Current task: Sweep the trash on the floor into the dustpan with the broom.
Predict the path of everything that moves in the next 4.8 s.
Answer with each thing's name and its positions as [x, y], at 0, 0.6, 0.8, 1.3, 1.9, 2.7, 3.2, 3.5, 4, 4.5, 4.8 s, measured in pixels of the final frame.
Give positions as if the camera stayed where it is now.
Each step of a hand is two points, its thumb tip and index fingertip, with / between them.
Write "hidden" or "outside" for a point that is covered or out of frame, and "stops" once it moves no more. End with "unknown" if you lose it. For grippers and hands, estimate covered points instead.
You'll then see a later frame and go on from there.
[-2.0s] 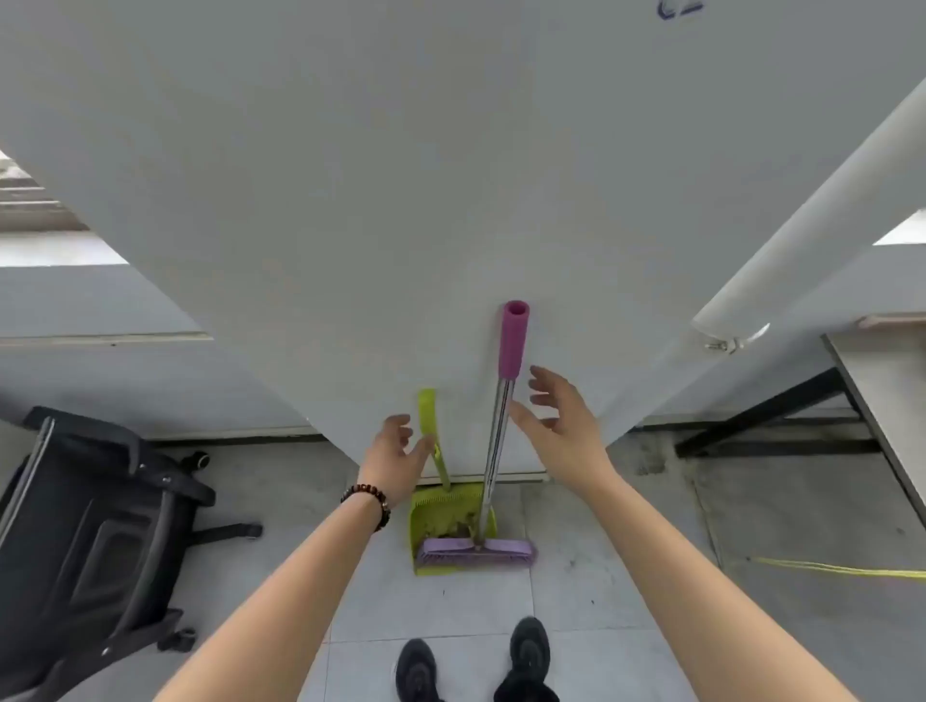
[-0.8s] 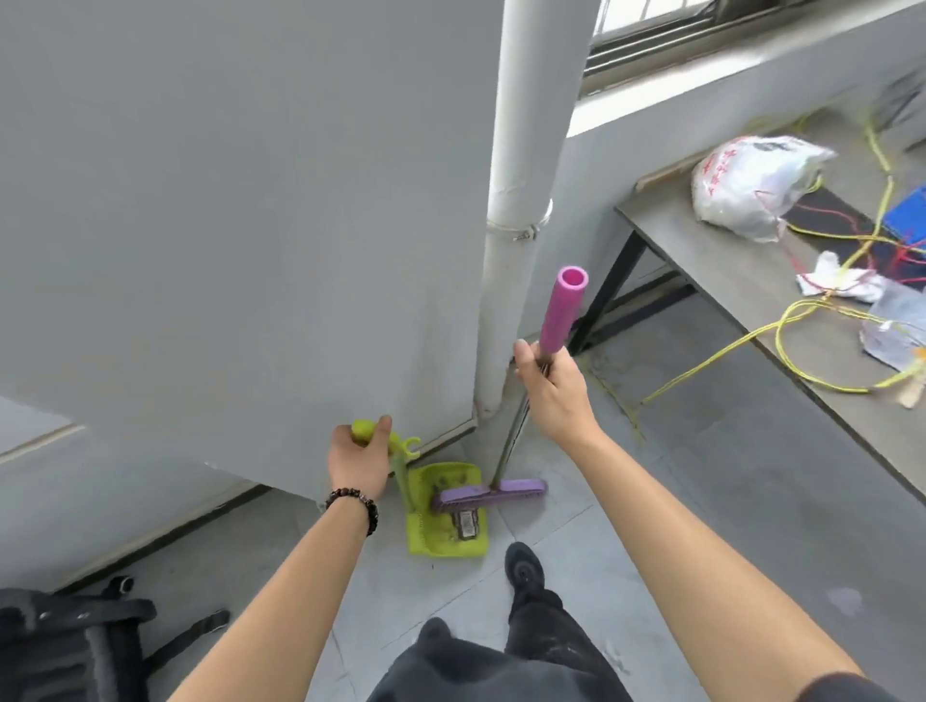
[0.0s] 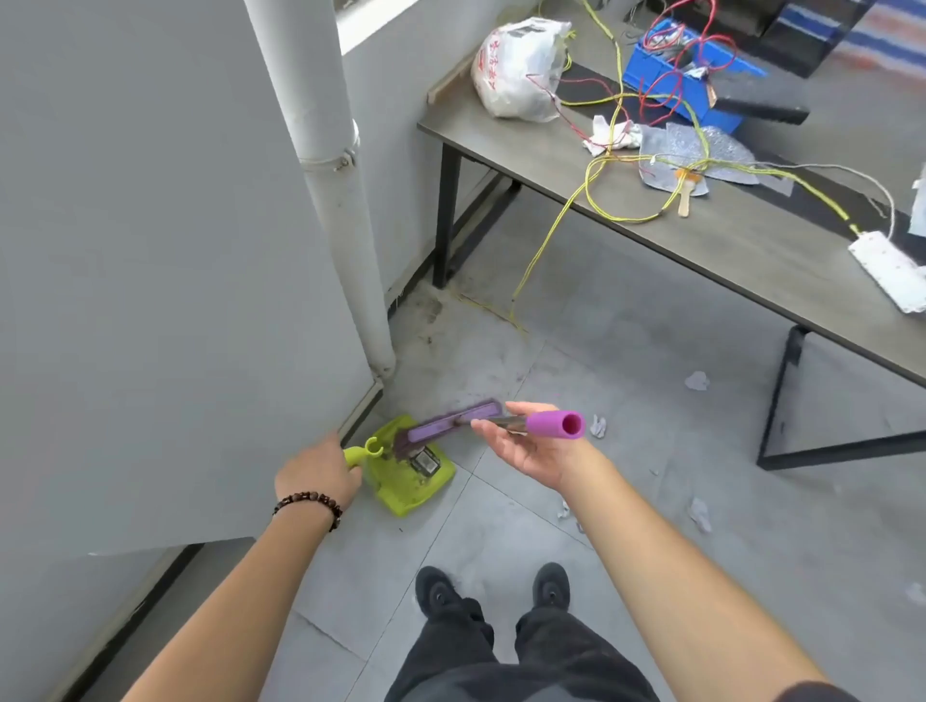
purple broom with pink grip: [495, 421] [599, 477] [664, 489] [717, 608] [698, 673] outside outside outside outside outside outside
lime green long-handled dustpan: [405, 468] [475, 487] [533, 479] [622, 569] [645, 611] [495, 673] [495, 696] outside outside outside outside
crumpled white paper scrap: [598, 426] [598, 426] [598, 426] [598, 426] [598, 426] [598, 426] [520, 701] outside outside outside outside
crumpled white paper scrap: [566, 510] [566, 510] [566, 510] [566, 510] [566, 510] [566, 510] [566, 510] [566, 510] [566, 510] [566, 510] outside
white paper strip: hidden [573, 642] [573, 642] [573, 642] [573, 642] [573, 642] [573, 642] [573, 642] [573, 642] [573, 642] outside
left hand: [352, 460]/[334, 458] [432, 496]/[426, 494] [477, 526]/[468, 520] [539, 601]/[537, 590] [568, 592]/[561, 586] [435, 640]/[443, 637] [440, 638]/[445, 629] outside outside outside outside
right hand: [505, 410]/[493, 412] [607, 514]/[611, 514] [664, 537]/[654, 532] [728, 687]/[709, 675] outside outside outside outside outside outside outside

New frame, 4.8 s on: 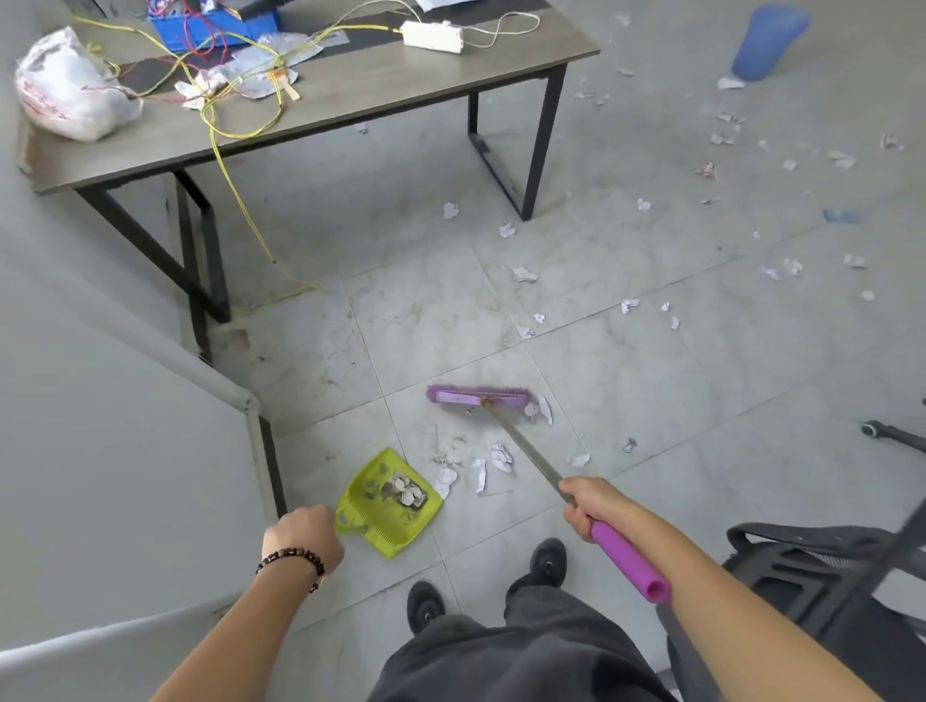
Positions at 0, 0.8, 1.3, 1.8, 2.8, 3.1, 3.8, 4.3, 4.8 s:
purple broom with pink grip: [543, 465] [606, 486] [573, 466] [526, 525] [545, 485] [539, 502] [493, 489] [462, 554] [508, 484]
lime green long-handled dustpan: [388, 504] [500, 484] [456, 507] [443, 518] [425, 527] [421, 526] [414, 526] [386, 545] [414, 506]
crumpled white paper scrap: [405, 494] [514, 473] [473, 495] [458, 507] hidden hidden hidden hidden hidden
white paper strip: [546, 410] [577, 428] [556, 427] hidden hidden hidden hidden hidden hidden
white paper strip: [480, 475] [480, 475] [480, 475] [516, 491] [487, 520] [487, 520] [452, 520] [452, 508] [452, 496]
flat white paper scrap: [444, 481] [444, 481] [444, 481] [467, 471] hidden hidden hidden hidden hidden
left hand: [321, 536]/[327, 534] [424, 511]/[429, 513] [372, 542]/[379, 543] [378, 537]/[379, 537] [354, 565]/[361, 564] [352, 567]/[359, 563] [330, 573]/[339, 568] [312, 586]/[314, 594] [346, 541]/[347, 554]
right hand: [562, 490]/[567, 507] [608, 512]/[616, 517] [589, 491]/[589, 499] [530, 549]/[545, 561] [577, 557]/[566, 546] [577, 568]/[568, 562] [522, 534]/[520, 534] [507, 603]/[498, 592] [539, 521]/[537, 516]

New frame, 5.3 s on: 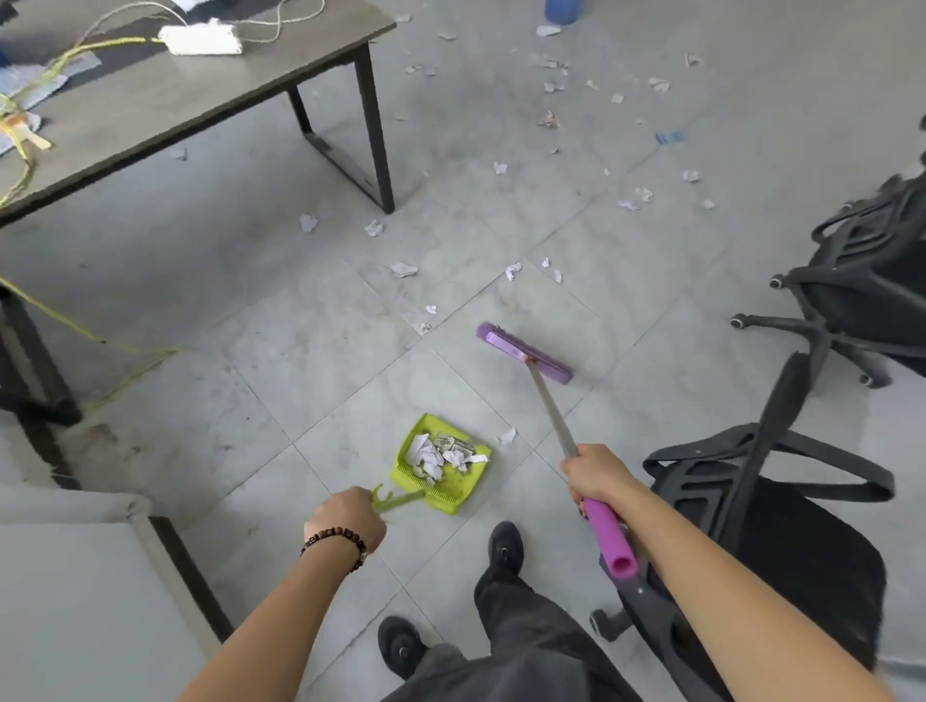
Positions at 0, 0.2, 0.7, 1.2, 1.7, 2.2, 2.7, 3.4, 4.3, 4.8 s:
purple broom with pink grip: [561, 431] [599, 424] [580, 472] [553, 423] [558, 382] [478, 274] [424, 231] [460, 161] [483, 204] [442, 217]
lime green long-handled dustpan: [438, 465] [477, 452] [485, 455] [481, 446] [464, 390] [396, 300] [365, 257] [408, 237] [395, 250] [382, 260]
white paper strip: [477, 459] [516, 446] [519, 443] [522, 439] [501, 375] [425, 283] [392, 243] [430, 207] [416, 226] [394, 222]
left hand: [361, 519]/[374, 510] [401, 490]/[410, 486] [424, 476]/[430, 474] [414, 483]/[424, 482] [413, 430]/[420, 429] [349, 340]/[357, 344] [331, 285]/[334, 288] [374, 272]/[377, 278] [363, 276]/[367, 281] [350, 323]/[359, 327]
right hand: [576, 474]/[565, 471] [601, 477]/[598, 475] [614, 508]/[606, 507] [578, 476]/[571, 471] [587, 411]/[590, 403] [498, 306]/[497, 298] [435, 248]/[432, 256] [483, 172]/[479, 174] [512, 204]/[510, 209] [480, 234]/[481, 235]

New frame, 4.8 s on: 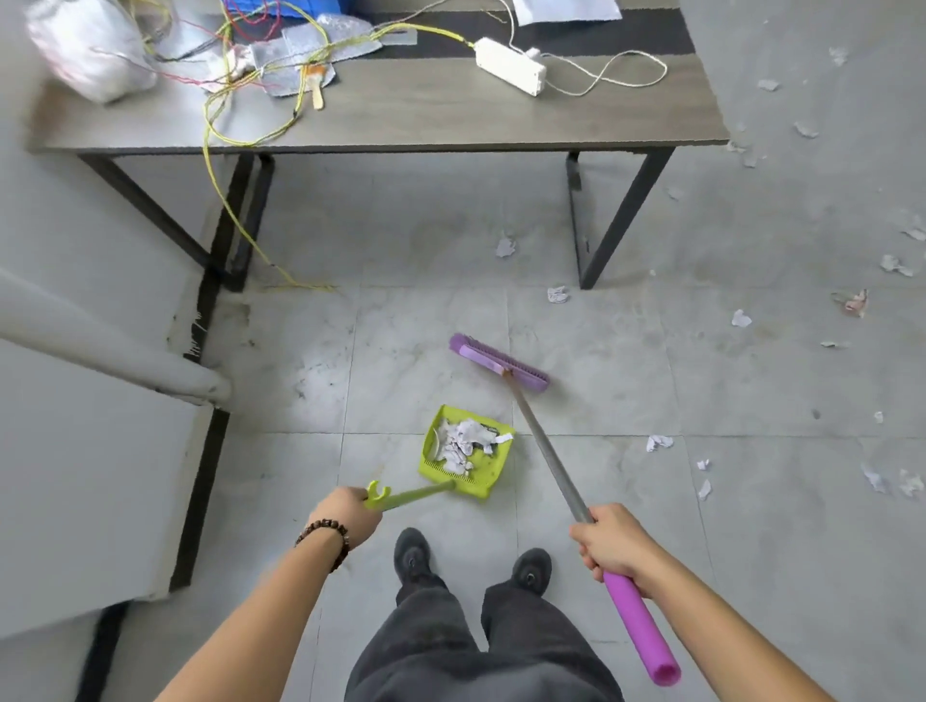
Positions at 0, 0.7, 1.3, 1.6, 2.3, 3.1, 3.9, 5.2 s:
purple broom with pink grip: [560, 473] [390, 520] [501, 469] [567, 395] [561, 199] [628, 222] [606, 211] [648, 265]
lime green long-handled dustpan: [464, 453] [225, 611] [312, 503] [405, 371] [493, 213] [538, 227] [525, 238] [555, 236]
crumpled white paper scrap: [505, 248] [505, 248] [505, 248] [505, 248] [505, 248] [552, 196] [505, 191] hidden
crumpled white paper scrap: [557, 294] [557, 294] [557, 294] [557, 294] [557, 294] [611, 185] hidden hidden
left hand: [370, 511]/[379, 516] outside [286, 616]/[294, 622] [369, 473]/[375, 481] [437, 255]/[443, 262] [473, 230]/[477, 240] [478, 251]/[474, 259] [493, 248]/[498, 256]
right hand: [583, 538]/[582, 542] [438, 540]/[440, 549] [522, 502]/[538, 516] [580, 432]/[586, 449] [570, 225]/[566, 240] [641, 253]/[645, 249] [622, 236]/[629, 232] [656, 293]/[653, 295]

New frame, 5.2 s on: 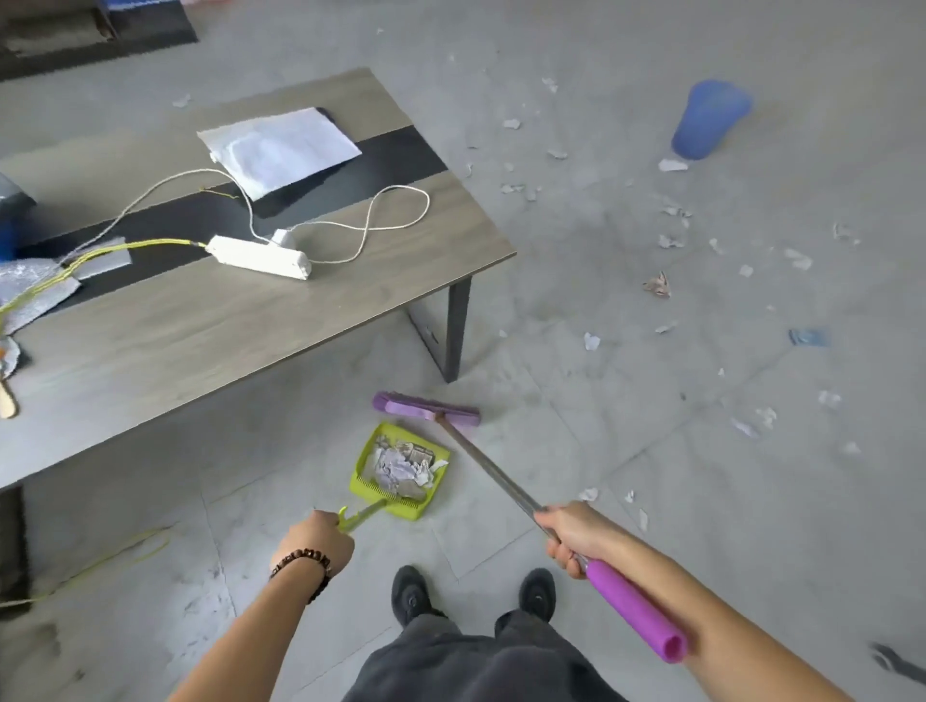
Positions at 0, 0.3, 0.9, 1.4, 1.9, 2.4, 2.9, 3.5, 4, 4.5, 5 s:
purple broom with pink grip: [514, 489] [593, 520] [529, 527] [346, 611] outside [416, 699] outside outside [725, 684] [799, 615] outside
lime green long-handled dustpan: [398, 472] [470, 454] [430, 535] outside outside [284, 694] [542, 630] [639, 589] [600, 576] [699, 499] [874, 417]
crumpled white paper scrap: [587, 495] [587, 495] [587, 495] [587, 495] [587, 495] [587, 495] [587, 495] [717, 573] hidden hidden hidden
left hand: [333, 541]/[344, 538] [388, 503]/[395, 510] [367, 653]/[375, 675] outside outside outside [445, 667]/[453, 665] [575, 572]/[574, 577] [554, 565]/[554, 569] [623, 496]/[626, 502] [796, 414]/[795, 421]
right hand: [537, 522]/[536, 531] [600, 564]/[596, 572] [558, 569]/[556, 575] [373, 639]/[369, 647] outside outside outside outside outside [781, 641]/[770, 651] outside

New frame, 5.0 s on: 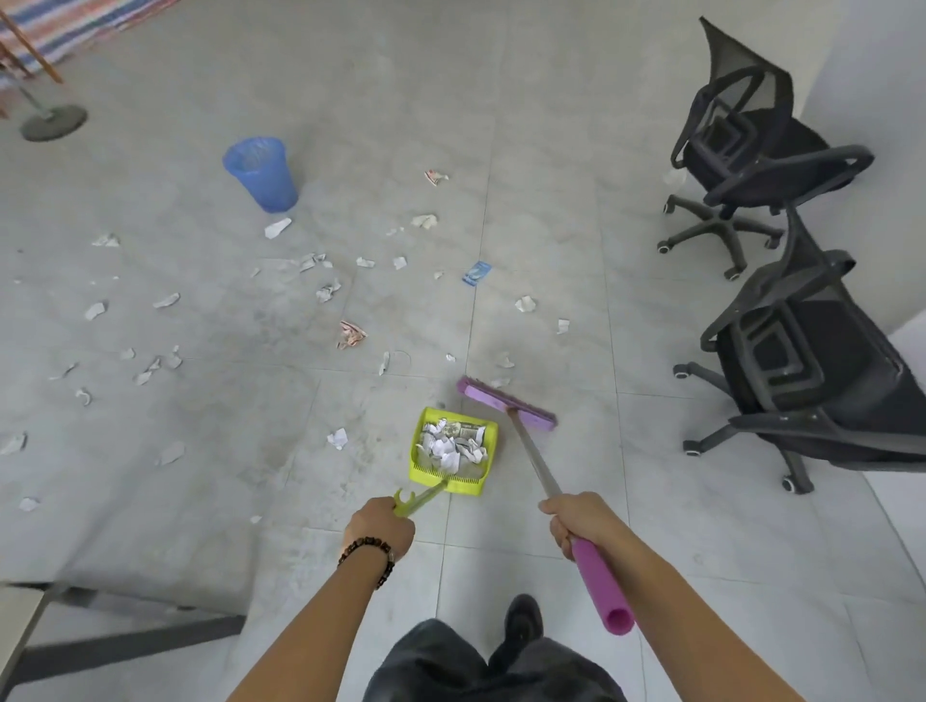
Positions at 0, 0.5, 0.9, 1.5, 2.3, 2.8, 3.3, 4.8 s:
purple broom with pink grip: [546, 476] [528, 314] [516, 308] [560, 218] [659, 229] [613, 236] [589, 223] [468, 259]
lime green long-handled dustpan: [451, 453] [456, 337] [453, 308] [492, 266] [546, 247] [533, 251] [515, 264] [457, 317]
crumpled white paper scrap: [525, 304] [525, 304] [525, 304] [525, 304] [525, 304] [564, 208] [526, 219] hidden
small white paper scrap: [561, 326] [561, 326] [561, 326] [550, 211] [595, 207] hidden hidden hidden
crumpled white paper scrap: [503, 359] [484, 273] hidden hidden hidden hidden hidden hidden
left hand: [393, 526]/[401, 528] [427, 360]/[427, 362] [445, 338]/[446, 340] [461, 290]/[464, 287] [521, 275]/[527, 279] [512, 271]/[510, 277] [476, 292]/[481, 294] [450, 364]/[457, 365]
right hand: [543, 514]/[548, 525] [533, 326]/[531, 339] [532, 339]/[526, 332] [562, 232]/[571, 241] [684, 238]/[679, 246] [629, 263]/[629, 251] [610, 235]/[606, 237] [493, 268]/[490, 275]

